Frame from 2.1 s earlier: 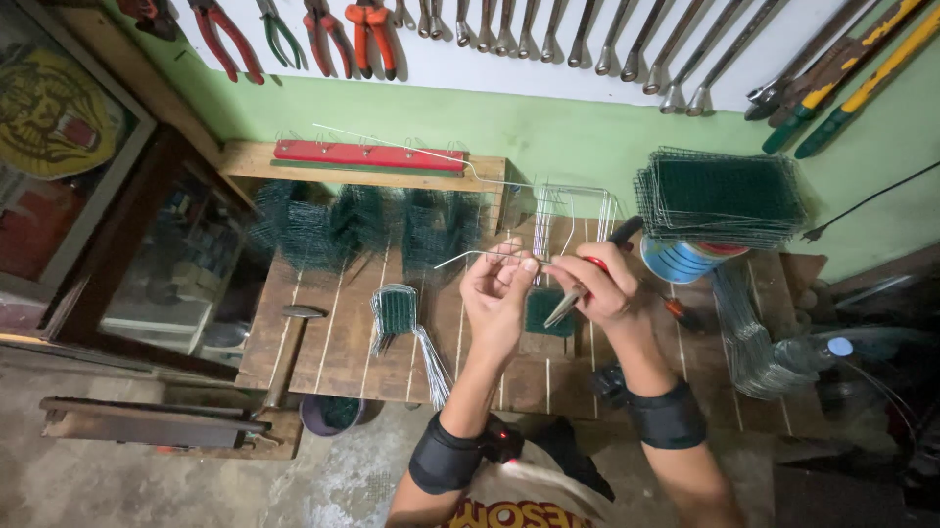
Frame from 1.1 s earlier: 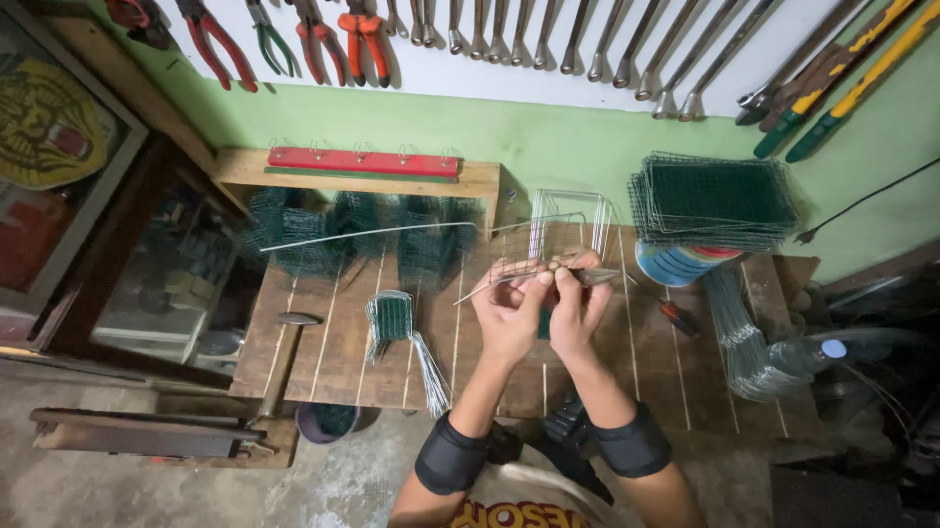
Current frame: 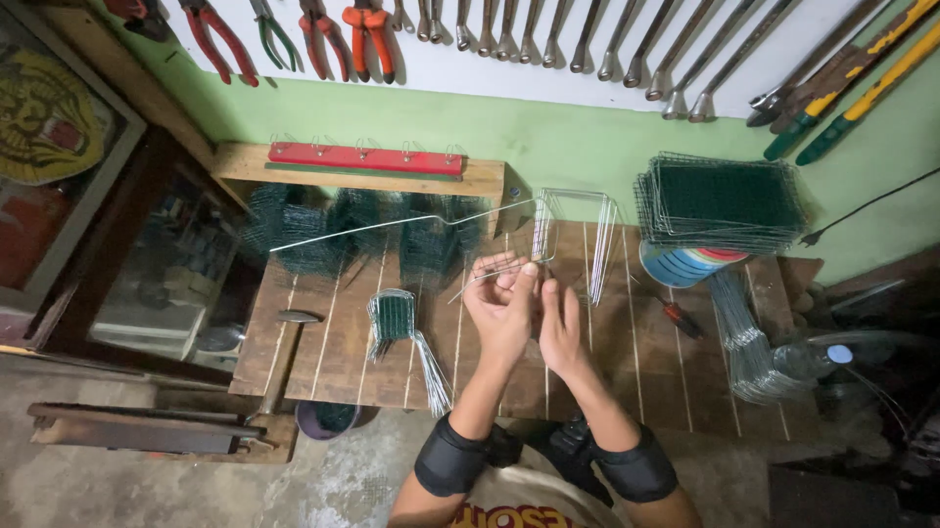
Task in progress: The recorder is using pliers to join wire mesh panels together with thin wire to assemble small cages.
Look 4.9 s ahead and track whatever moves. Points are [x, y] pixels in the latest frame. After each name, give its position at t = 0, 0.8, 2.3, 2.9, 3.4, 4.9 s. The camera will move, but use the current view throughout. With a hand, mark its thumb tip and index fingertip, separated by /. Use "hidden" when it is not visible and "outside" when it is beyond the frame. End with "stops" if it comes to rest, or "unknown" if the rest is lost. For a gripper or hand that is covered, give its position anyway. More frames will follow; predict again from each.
red-handled long-nose pliers: [546, 279] [547, 269] [596, 237] [599, 235] [613, 225] [571, 272]
bent wire frame with mesh panel: [511, 243] [510, 242] [531, 228] [559, 228] [570, 217] [531, 251]
left hand: [529, 269]/[511, 257] [532, 267]/[514, 259] [540, 264]/[513, 219] [563, 271]/[548, 230] [582, 260]/[572, 221] [555, 270]/[551, 255]
right hand: [551, 285]/[532, 280] [550, 277]/[544, 295] [565, 262]/[579, 241] [580, 266]/[586, 228] [598, 256]/[599, 222] [571, 279]/[573, 287]

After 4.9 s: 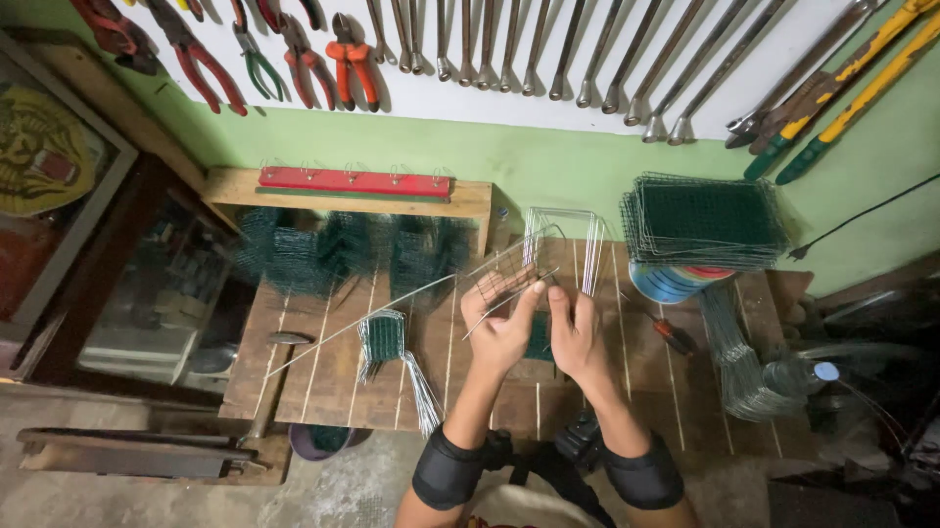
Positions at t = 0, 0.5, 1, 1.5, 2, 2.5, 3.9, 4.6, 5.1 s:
red-handled long-nose pliers: [555, 286] [545, 285] [605, 261] [597, 230] [594, 275] [611, 282] [633, 278] [638, 282] [637, 287]
bent wire frame with mesh panel: [514, 267] [505, 264] [543, 275] [526, 249] [545, 227] [545, 228] [560, 220] [564, 223] [570, 227]
left hand: [536, 286]/[531, 271] [525, 281]/[520, 263] [522, 293]/[518, 265] [492, 258]/[497, 238] [506, 248]/[500, 209] [549, 257]/[555, 244] [586, 254]/[584, 226] [595, 255]/[590, 226] [607, 260]/[603, 233]
right hand: [556, 293]/[559, 300] [545, 295]/[548, 309] [594, 258]/[582, 267] [570, 228]/[573, 235] [585, 253]/[587, 263] [597, 265]/[581, 261] [598, 271]/[598, 257] [605, 261]/[607, 256] [614, 265]/[616, 260]

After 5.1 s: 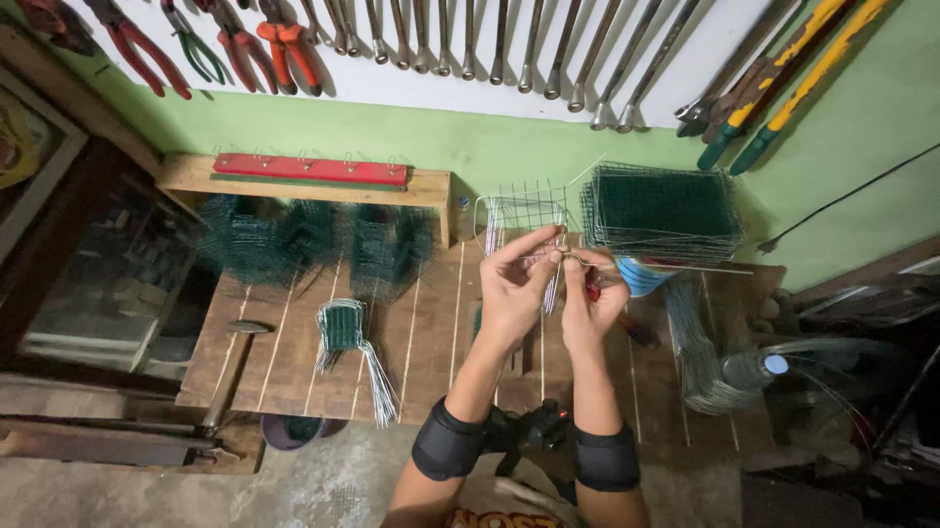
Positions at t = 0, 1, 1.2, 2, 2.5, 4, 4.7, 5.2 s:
red-handled long-nose pliers: [593, 285] [602, 273] [588, 264] [542, 261] [547, 260] [562, 266] [587, 255] [572, 271]
bent wire frame with mesh panel: [524, 221] [537, 237] [538, 235] [511, 226] [511, 228] [513, 229] [523, 234] [520, 236]
left hand: [558, 256]/[555, 229] [563, 268]/[566, 254] [550, 263]/[553, 247] [526, 256]/[521, 234] [528, 258]/[525, 239] [530, 264]/[525, 235] [546, 278]/[544, 244] [543, 274]/[537, 247]
right hand: [570, 261]/[573, 256] [578, 264]/[578, 266] [573, 261]/[583, 256] [548, 261]/[532, 268] [552, 261]/[521, 275] [547, 266]/[558, 262] [564, 282]/[583, 253] [553, 269]/[559, 266]

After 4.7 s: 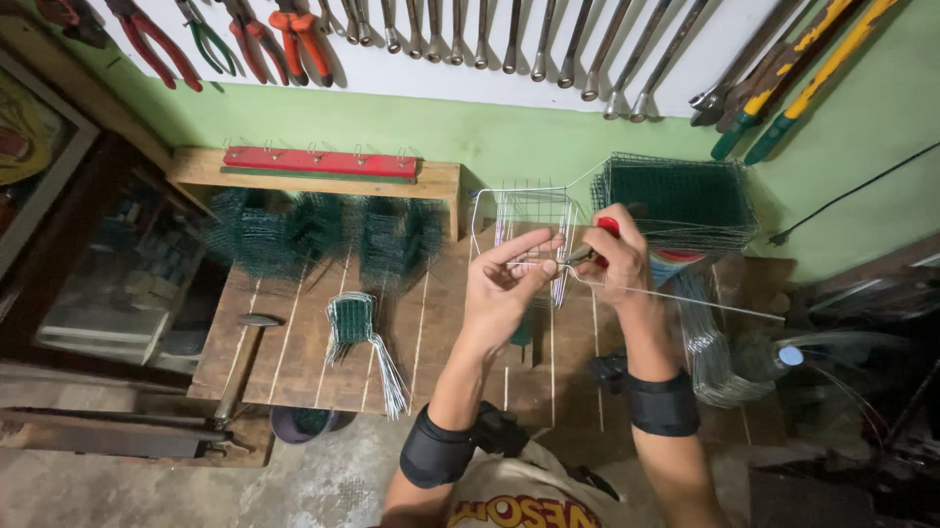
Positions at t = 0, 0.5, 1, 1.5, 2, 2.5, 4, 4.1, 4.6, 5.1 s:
red-handled long-nose pliers: [593, 243] [578, 260] [575, 268] [578, 266] [576, 263] [574, 265] [540, 270] [535, 272] [546, 281] [551, 280]
bent wire frame with mesh panel: [529, 223] [525, 225] [530, 241] [529, 221] [531, 224] [536, 237] [475, 212] [474, 214] [473, 215] [481, 225]
left hand: [552, 267]/[550, 233] [549, 263]/[542, 236] [555, 266]/[553, 250] [554, 260]/[543, 229] [555, 260]/[546, 235] [557, 265]/[551, 246] [473, 260]/[455, 208] [471, 263]/[455, 211] [468, 277]/[454, 216] [476, 263]/[467, 230]
right hand: [570, 271]/[588, 242] [558, 258]/[565, 256] [571, 271]/[565, 269] [572, 269]/[580, 277] [574, 267]/[566, 259] [577, 270]/[559, 261] [530, 247]/[513, 259] [526, 251]/[511, 263] [529, 257]/[508, 265] [527, 261]/[512, 267]

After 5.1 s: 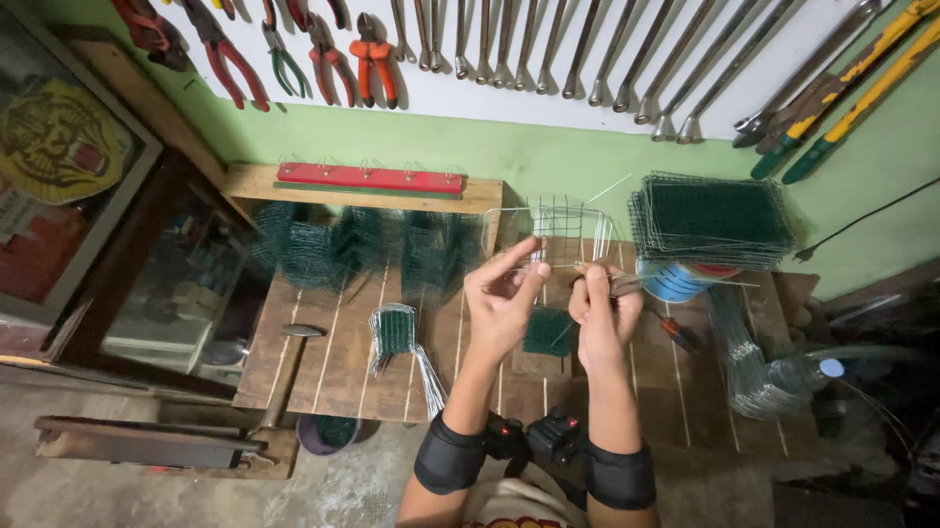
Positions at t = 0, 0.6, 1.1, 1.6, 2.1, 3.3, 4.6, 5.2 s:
red-handled long-nose pliers: [617, 286] [581, 267] [585, 262] [590, 260] [596, 263] [607, 278] [617, 287] [607, 284]
bent wire frame with mesh panel: [551, 235] [568, 220] [572, 222] [580, 241] [582, 226] [568, 240] [580, 257] [576, 256]
left hand: [544, 270]/[536, 240] [560, 259]/[559, 227] [573, 259]/[570, 228] [574, 262]/[585, 243] [587, 259]/[584, 232] [567, 279]/[565, 240] [592, 289]/[585, 255] [588, 280]/[582, 262]
right hand: [595, 268]/[579, 274] [579, 271]/[578, 269] [587, 268]/[569, 258] [597, 268]/[585, 267] [601, 272]/[588, 267] [581, 280]/[597, 266] [601, 293]/[606, 279] [597, 283]/[593, 281]

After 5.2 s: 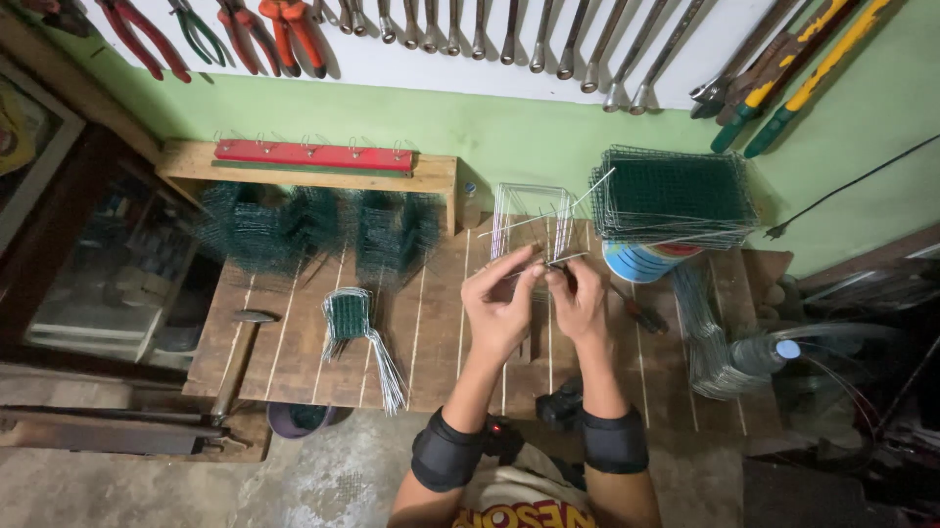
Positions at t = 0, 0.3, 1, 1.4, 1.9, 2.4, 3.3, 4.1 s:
red-handled long-nose pliers: [561, 271] [546, 268] [581, 252] [590, 250] [599, 259] [593, 271] [568, 272] [556, 237]
bent wire frame with mesh panel: [526, 242] [521, 246] [536, 235] [544, 236] [558, 227] [542, 243] [513, 236] [481, 248]
left hand: [537, 269]/[530, 249] [517, 270]/[520, 251] [538, 268]/[536, 225] [547, 269]/[545, 227] [559, 268]/[552, 226] [562, 276]/[551, 241] [525, 258]/[504, 230] [458, 246]/[430, 202]
right hand: [549, 271]/[549, 267] [538, 266]/[538, 265] [551, 282]/[554, 241] [558, 289]/[569, 250] [563, 274]/[585, 252] [572, 283]/[586, 258] [544, 277]/[561, 258] [523, 231]/[522, 234]

